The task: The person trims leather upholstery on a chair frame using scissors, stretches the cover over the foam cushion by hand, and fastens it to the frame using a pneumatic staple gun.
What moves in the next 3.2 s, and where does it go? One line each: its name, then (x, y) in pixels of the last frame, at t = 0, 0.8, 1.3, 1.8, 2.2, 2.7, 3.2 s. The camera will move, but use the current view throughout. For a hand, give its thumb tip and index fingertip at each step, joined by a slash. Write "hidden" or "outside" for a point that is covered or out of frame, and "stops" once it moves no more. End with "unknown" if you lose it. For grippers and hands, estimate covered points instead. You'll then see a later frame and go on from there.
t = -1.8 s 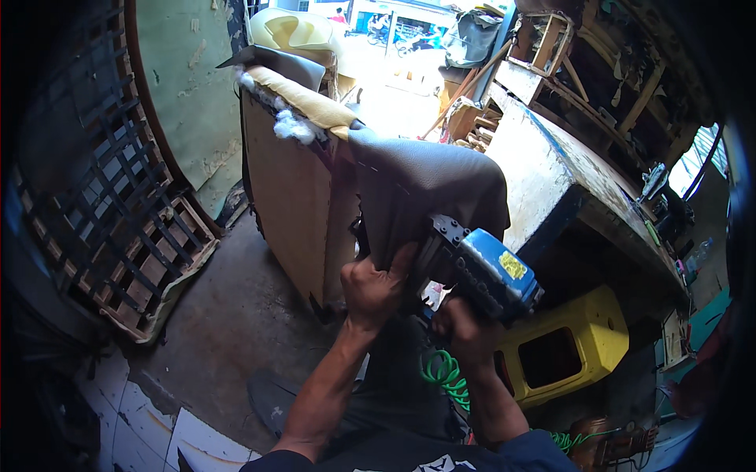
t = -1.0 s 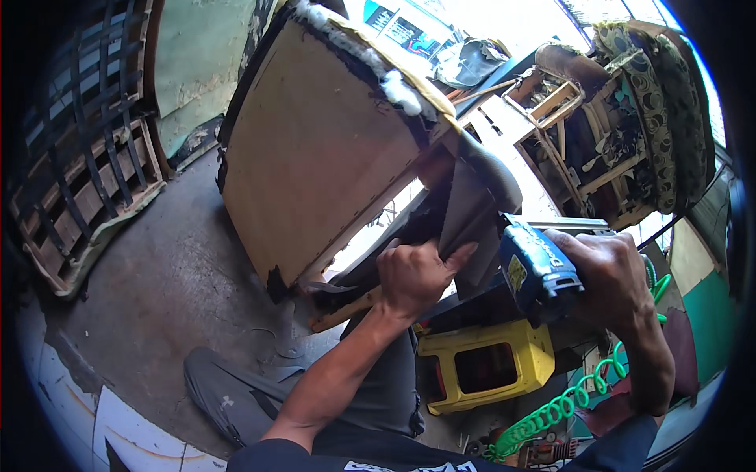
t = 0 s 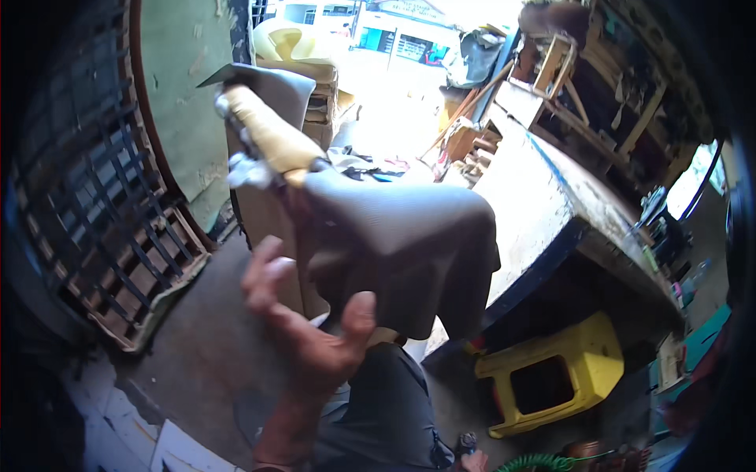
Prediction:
wooden chair frame with yellow foam: (331, 206) (304, 290) (239, 311) (268, 306) (296, 309) (318, 305) (319, 294)
grey-brown leather cover: (402, 248) (312, 267) (296, 303) (326, 304) (330, 297) (357, 315) (346, 312)
left hand: (373, 290)/(303, 255) (274, 362)/(201, 334) (326, 408)/(255, 403) (326, 382)/(260, 340) (333, 353)/(252, 291) (334, 327)/(368, 250) (362, 321)/(365, 282)
right hand: (458, 450)/(466, 445) (399, 326)/(404, 295) (363, 335)/(365, 302) (425, 316)/(385, 307) (371, 320)/(356, 293) (394, 297)/(392, 278) (400, 271)/(392, 276)

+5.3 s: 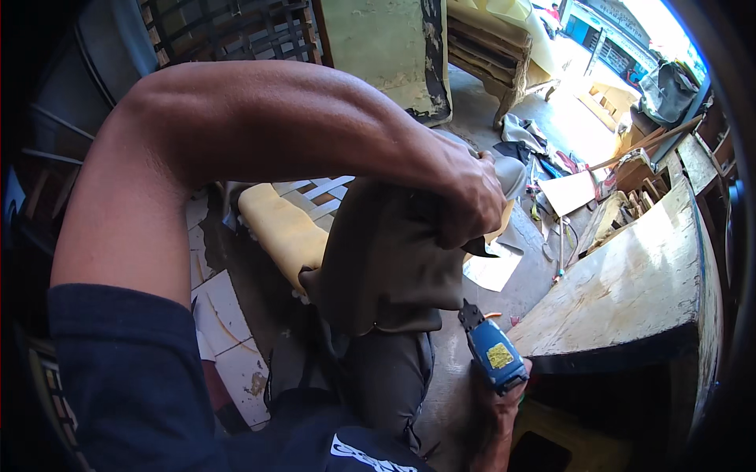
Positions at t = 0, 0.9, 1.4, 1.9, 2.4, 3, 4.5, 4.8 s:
wooden chair frame with yellow foam: (360, 218) (349, 224) (347, 228) (351, 227) (355, 233) (368, 221) (352, 238) (351, 241)
blue pneumatic staple gun: (494, 352) (481, 276) (487, 303) (482, 291) (513, 322) (560, 362) (462, 301) (450, 315)
grey-brown leather cover: (396, 254) (380, 252) (378, 256) (376, 260) (384, 261) (391, 255) (376, 262) (368, 265)
left hand: (446, 233)/(457, 224) (451, 214)/(459, 217) (456, 213)/(463, 213) (464, 217)/(471, 215) (456, 222)/(469, 218) (451, 214)/(459, 209) stops
right hand: (473, 357)/(484, 347) (455, 295)/(464, 239) (469, 301)/(471, 250) (473, 294)/(475, 245) (494, 308)/(502, 274) (527, 366)/(543, 361) (460, 298)/(456, 267) (450, 300)/(444, 275)

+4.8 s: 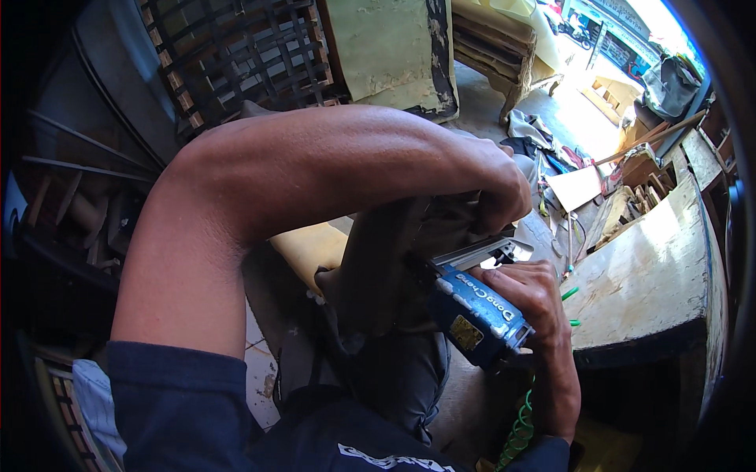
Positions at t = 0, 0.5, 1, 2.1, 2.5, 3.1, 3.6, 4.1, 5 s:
wooden chair frame with yellow foam: (372, 242) (370, 238) (367, 243) (369, 240) (371, 239) (373, 247) (427, 208) (438, 214) (378, 206)
blue pneumatic staple gun: (475, 313) (468, 322) (451, 331) (446, 342) (496, 300) (497, 298) (468, 397) (453, 414) (453, 414)
orange-handled pliers: (489, 320) (489, 320) (489, 320) (489, 320) (489, 320) (489, 320) (489, 320) (504, 320) (432, 308)
grey-brown leather cover: (390, 265) (393, 261) (392, 263) (395, 264) (396, 265) (398, 276) (442, 238) (428, 241) (436, 232)
left hand: (473, 217)/(483, 212) (474, 219)/(482, 214) (474, 221)/(483, 211) (479, 227)/(489, 209) (470, 230)/(482, 210) (481, 237)/(484, 220) (412, 203)/(386, 135) (388, 254)/(341, 182) (403, 285)/(370, 200)
right hand: (475, 299)/(469, 274) (470, 308)/(466, 284) (467, 314)/(462, 297) (462, 326)/(459, 311) (485, 302)/(489, 255) (479, 303)/(481, 259) (457, 403)/(471, 395) (481, 320)/(487, 305) (474, 343)/(477, 310)

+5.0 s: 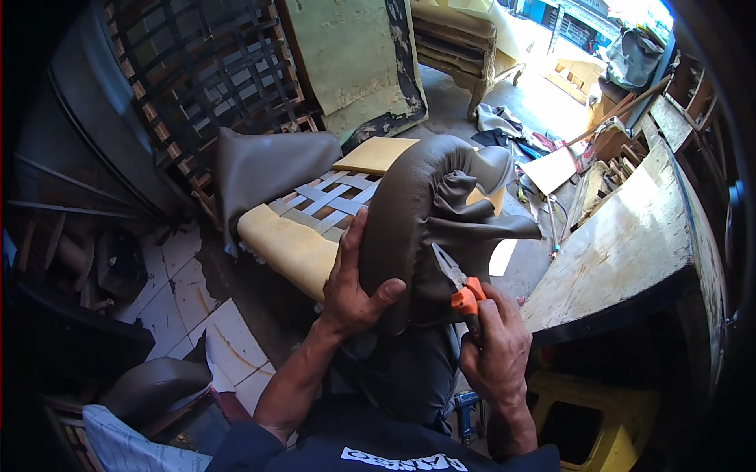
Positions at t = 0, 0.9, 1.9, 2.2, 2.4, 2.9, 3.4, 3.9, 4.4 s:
wooden chair frame with yellow foam: (366, 212) (347, 208) (369, 204) (405, 196) (420, 201) (363, 211) (349, 233) (364, 229) (392, 225)
orange-handled pliers: (463, 289) (422, 275) (499, 336) (474, 396) (478, 396) (482, 382) (483, 399) stops
grey-brown leather cover: (425, 230) (424, 220) (432, 226) (440, 226) (430, 228) (328, 189) (350, 255) (373, 268) (407, 258)
left hand: (401, 285)/(357, 209) (417, 294)/(369, 212) (422, 256)/(368, 182) (407, 232)/(374, 166) (397, 232)/(364, 165) (222, 245)/(201, 192) (205, 333)/(192, 278) (411, 232)/(400, 200) (422, 261)/(451, 216)
right hand: (477, 330)/(475, 298) (485, 337)/(483, 303) (484, 360)/(483, 347) (461, 405)/(469, 400) (461, 405)/(477, 398) (467, 380)/(478, 376) (439, 258)/(427, 250) (440, 260)/(432, 247) (446, 254)/(441, 248)

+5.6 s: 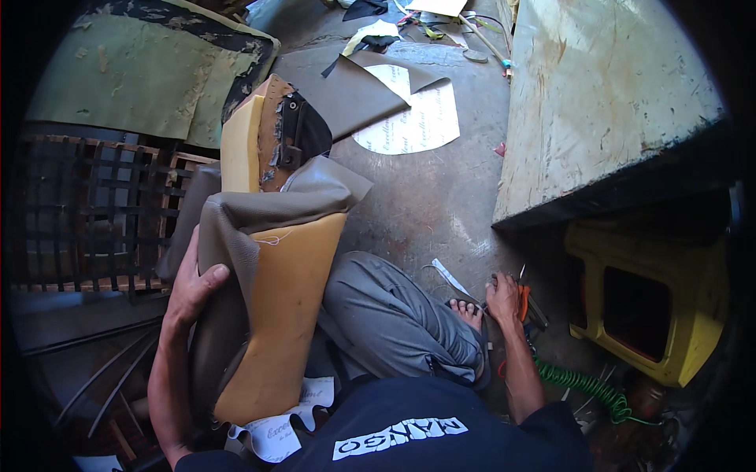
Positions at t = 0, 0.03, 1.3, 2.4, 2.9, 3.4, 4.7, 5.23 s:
wooden chair frame with yellow foam: (269, 242) (269, 245) (310, 285) (318, 282) (320, 290) (318, 294) (306, 281) (303, 279)
grey-brown leather cover: (230, 260) (228, 263) (367, 358) (377, 362) (376, 362) (375, 360) (380, 356) (384, 362)
left hand: (223, 265)/(221, 214) (220, 269)/(219, 217) (386, 372)/(366, 332) (400, 318)/(391, 304) (376, 307)/(381, 307) (376, 305)/(382, 313) (397, 316)/(392, 314) (398, 306)/(399, 306)
right hand: (488, 279)/(492, 271) (493, 285)/(498, 277) (422, 299)/(421, 289) (395, 283)/(403, 289) (396, 277)/(399, 277) (393, 288)/(397, 285) (390, 272)/(401, 268) (438, 290)/(440, 279)

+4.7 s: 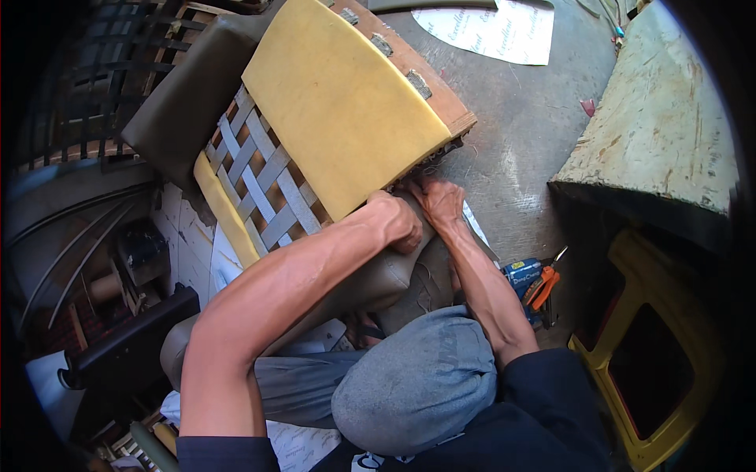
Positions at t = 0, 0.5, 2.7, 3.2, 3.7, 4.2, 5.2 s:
wooden chair frame with yellow foam: (295, 165) (295, 163) (317, 166) (180, 154) (55, 297) (54, 311) (65, 238)
grey-brown leather cover: (360, 283) (361, 284) (345, 286) (269, 251) (62, 342) (43, 318) hidden
left hand: (397, 240)/(390, 236) (396, 225)/(397, 225) (386, 237)/(387, 231) (229, 333)/(235, 298) (71, 390)/(86, 357) (74, 325)/(66, 313) (59, 221)/(41, 248)
right hand: (403, 182)/(417, 183) (459, 227)/(466, 214) (451, 259)/(453, 219) (305, 170)/(392, 34) unknown

